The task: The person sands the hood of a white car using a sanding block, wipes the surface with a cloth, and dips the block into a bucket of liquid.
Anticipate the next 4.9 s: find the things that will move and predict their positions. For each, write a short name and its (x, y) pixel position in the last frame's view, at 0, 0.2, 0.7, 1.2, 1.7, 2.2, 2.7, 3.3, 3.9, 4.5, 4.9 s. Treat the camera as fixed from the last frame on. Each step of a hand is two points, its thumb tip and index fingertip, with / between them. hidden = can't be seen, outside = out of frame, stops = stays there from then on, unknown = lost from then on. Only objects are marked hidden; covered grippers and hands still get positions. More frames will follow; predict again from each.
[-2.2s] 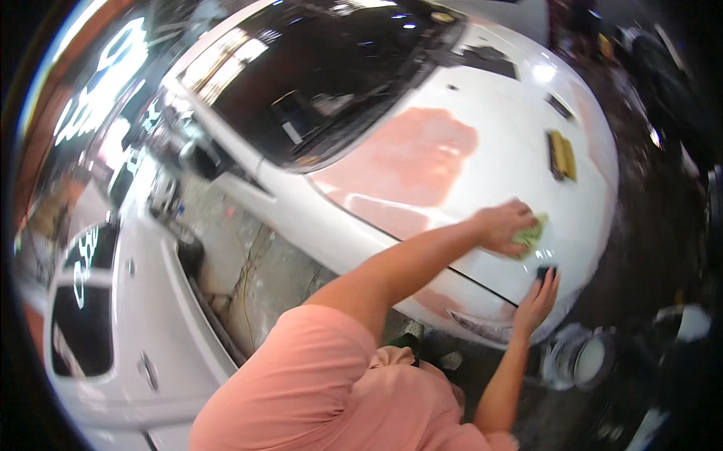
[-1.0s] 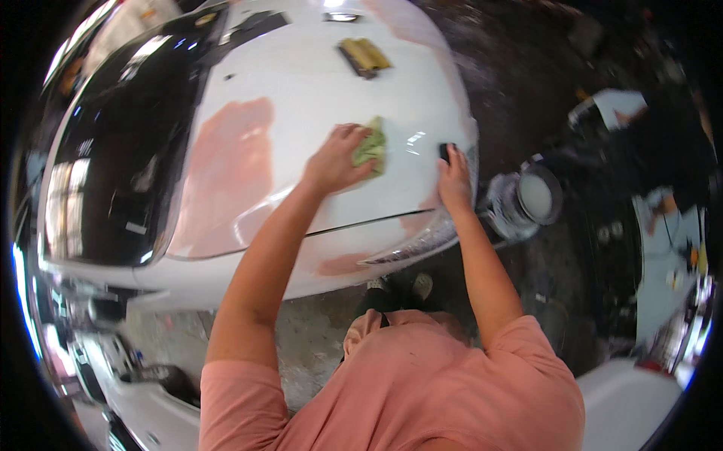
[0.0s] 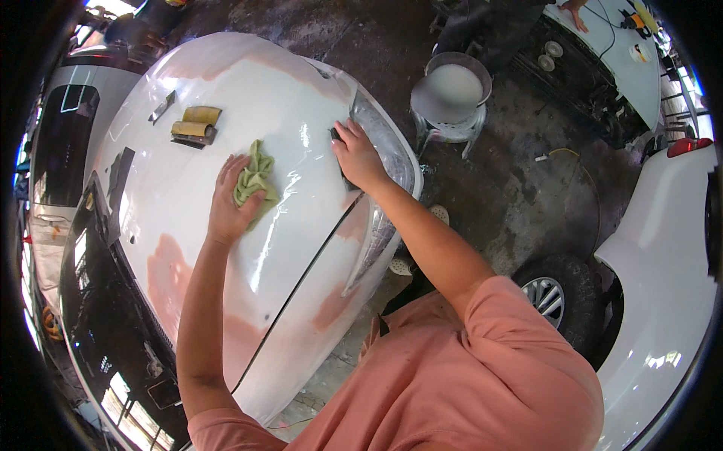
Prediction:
green cloth: (255, 180) (253, 184) (252, 183) (253, 178) (251, 182) (251, 181) (253, 178) (250, 182) (254, 177) (249, 185) (236, 147)
dark sanding block: (339, 141) (337, 200) (342, 167) (345, 136) (341, 186) (342, 183) (337, 128) (321, 202) (347, 153) (328, 197) (330, 198)
black sandpaper sheet: (337, 136) (334, 198) (340, 165) (344, 132) (339, 184) (340, 181) (335, 125) (319, 201) (345, 150) (326, 196) (328, 197)
left hand: (256, 192)/(246, 158) (256, 196)/(243, 164) (256, 195)/(244, 161) (257, 190)/(246, 155) (254, 194)/(243, 160) (255, 194)/(244, 160) (256, 190)/(245, 155) (253, 194)/(243, 161) (256, 191)/(244, 158) (254, 195)/(242, 165) (248, 159)/(230, 139)
right hand: (333, 152)/(337, 131) (334, 204)/(337, 178) (339, 175)/(342, 152) (344, 143)/(348, 125) (341, 197)/(342, 170) (342, 190)/(343, 165) (335, 138)/(336, 118) (327, 209)/(324, 183) (342, 164)/(344, 144) (333, 206)/(324, 182) (330, 216)/(326, 188)

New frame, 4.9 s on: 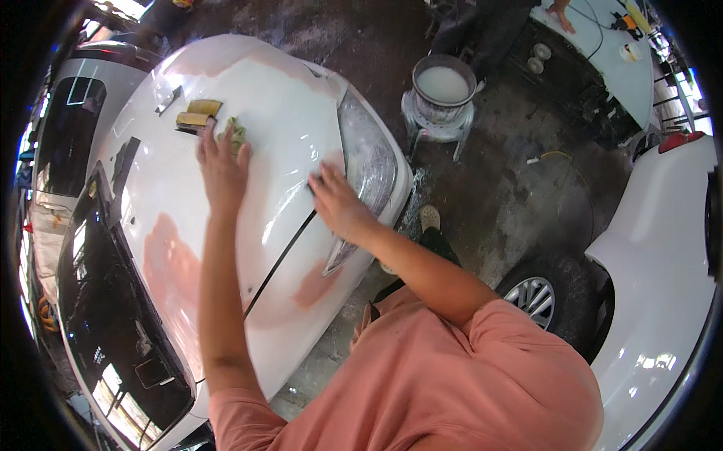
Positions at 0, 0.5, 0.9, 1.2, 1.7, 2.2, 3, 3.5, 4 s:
green cloth: (234, 135) (225, 155) stops
dark sanding block: (315, 184) (291, 188) (288, 176) (303, 187) (320, 158) (314, 173) (315, 171) (319, 158) (318, 182)
black sandpaper sheet: (314, 183) (296, 201) (291, 175) (306, 185) (320, 158) (314, 173) (315, 171) (319, 158) (318, 182)
left hand: (243, 144)/(229, 126) (282, 169)/(279, 167) (292, 175)/(279, 166) (321, 200)/(311, 181) (341, 168)/(341, 152) (335, 185)/(337, 169) (336, 180)/(338, 163) (339, 170)/(340, 153) (338, 199)/(340, 178)
right hand: (314, 200)/(313, 175) (288, 175)/(281, 161) (352, 168)/(338, 148) (505, 178)/(498, 167) (540, 235)/(535, 226) (536, 232)/(532, 222) (533, 216)/(528, 208) (529, 213)/(523, 203) (520, 192)/(511, 179)

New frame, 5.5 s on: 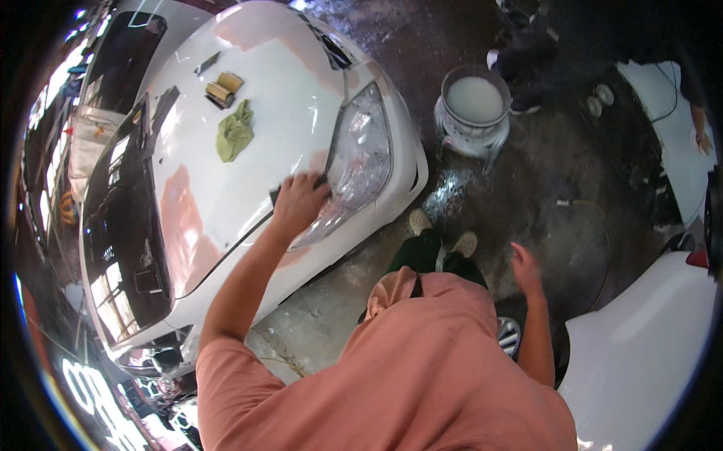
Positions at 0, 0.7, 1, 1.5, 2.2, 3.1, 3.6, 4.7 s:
dark sanding block: (300, 188) (315, 306) (288, 294) (271, 279) (303, 213) (377, 107) (418, 95) (428, 110)
black sandpaper sheet: (300, 188) (319, 304) (296, 291) (284, 272) (318, 205) (341, 91) (175, 81) (188, 73)
long dark sanding block: (218, 96) (218, 96) (218, 96) (218, 96) (218, 96) (218, 96) (218, 96) (203, 104)
left hand: (324, 200)/(327, 184) (326, 305)/(310, 298) (302, 297)/(284, 287) (284, 283)/(265, 271) (277, 220)/(273, 199) (307, 95)/(301, 83) (176, 79)/(167, 79) (217, 95)/(215, 88)
right hand: (512, 259)/(511, 243) (350, 107)/(355, 119) (346, 130)/(353, 141) (350, 136)/(355, 145) (328, 202)/(324, 201) (381, 73)/(365, 87) (435, 80)/(423, 86) (442, 98)/(433, 101)

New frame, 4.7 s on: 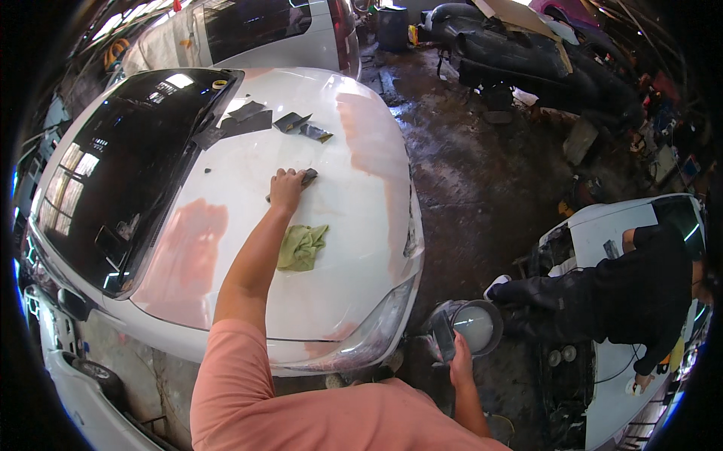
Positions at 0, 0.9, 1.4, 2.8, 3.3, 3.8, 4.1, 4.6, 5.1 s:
dark sanding block: (444, 336) (425, 325) (408, 377) outside outside outside outside (387, 418) (337, 347)
yellow-backed sandpaper sheet: (303, 178) (349, 180) (401, 342) outside outside outside outside (391, 423) (334, 350)
left hand: (300, 181)/(303, 172) (335, 173)/(334, 159) (394, 353)/(402, 332) (389, 430)/(405, 432) (378, 450)/(397, 436) outside/(402, 442) outside/(399, 437) (383, 413)/(389, 406) (326, 316)/(321, 295)
right hand: (460, 337)/(451, 330) (426, 341)/(425, 318) (402, 393)/(415, 360) outside outside/(427, 448) outside outside (390, 432)/(404, 416) (331, 353)/(360, 341)

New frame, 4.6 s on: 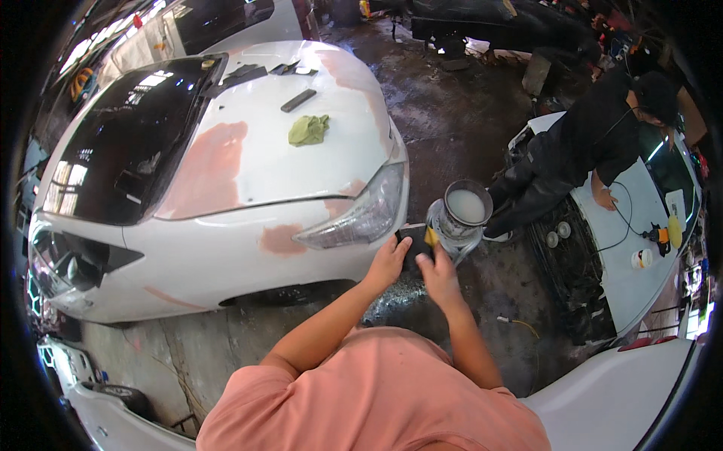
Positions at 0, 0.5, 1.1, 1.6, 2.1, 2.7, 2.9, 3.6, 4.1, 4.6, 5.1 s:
green cloth: (308, 130) (308, 130) (327, 171) (324, 168) (312, 144) (316, 141) stops
dark sanding block: (415, 246) (355, 204) (378, 171) (365, 180) (349, 199) (373, 177) (323, 198) (312, 197) (334, 175) (356, 155) (360, 151)
yellow-backed sandpaper sheet: (419, 241) (355, 202) (379, 169) (365, 179) (349, 197) (373, 175) (323, 196) (312, 196) (333, 174) (356, 154) (360, 150)
left hand: (409, 239)/(413, 238) (341, 172)/(334, 164) (320, 184)/(327, 173) (320, 170)/(327, 162) (308, 154)/(317, 137) (311, 151)/(319, 134) stops
right hand: (422, 255)/(429, 238) (350, 210)/(373, 196) (369, 170)/(382, 171) (360, 180)/(372, 181) (348, 193)/(362, 191) (359, 178)/(374, 176) (327, 195)/(341, 187) (314, 198)/(326, 189) (329, 184)/(339, 172) (346, 167)/(352, 157) (351, 165)/(357, 154)

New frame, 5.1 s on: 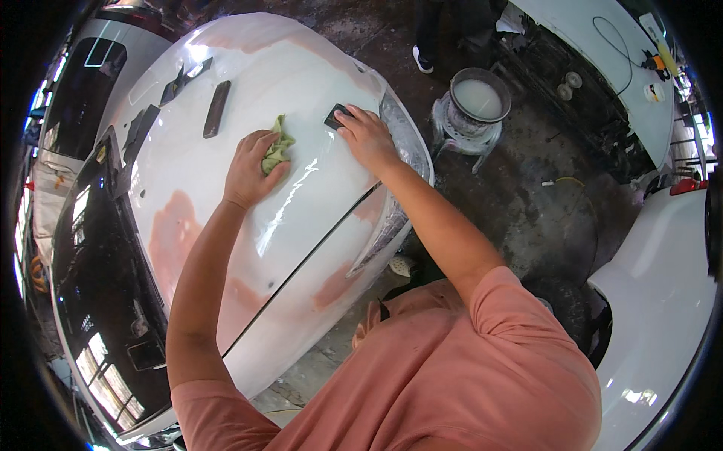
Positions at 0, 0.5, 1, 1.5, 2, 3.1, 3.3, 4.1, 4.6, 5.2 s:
dark sanding block: (339, 118) (354, 114) (362, 151) (371, 175) (373, 169) (364, 192) (377, 133) (376, 157) (382, 170) (342, 189)
yellow-backed sandpaper sheet: (338, 117) (352, 112) (362, 148) (370, 173) (372, 166) (363, 189) (376, 131) (375, 155) (381, 168) (340, 187)
right hand: (341, 144)/(337, 125) (349, 128)/(355, 115) (356, 153)/(369, 140) (362, 174)/(378, 161) (367, 170)/(380, 160) (359, 192)/(372, 176) (372, 140)/(385, 134) (371, 155)/(384, 150) (372, 180)/(384, 168) (343, 189)/(349, 171)

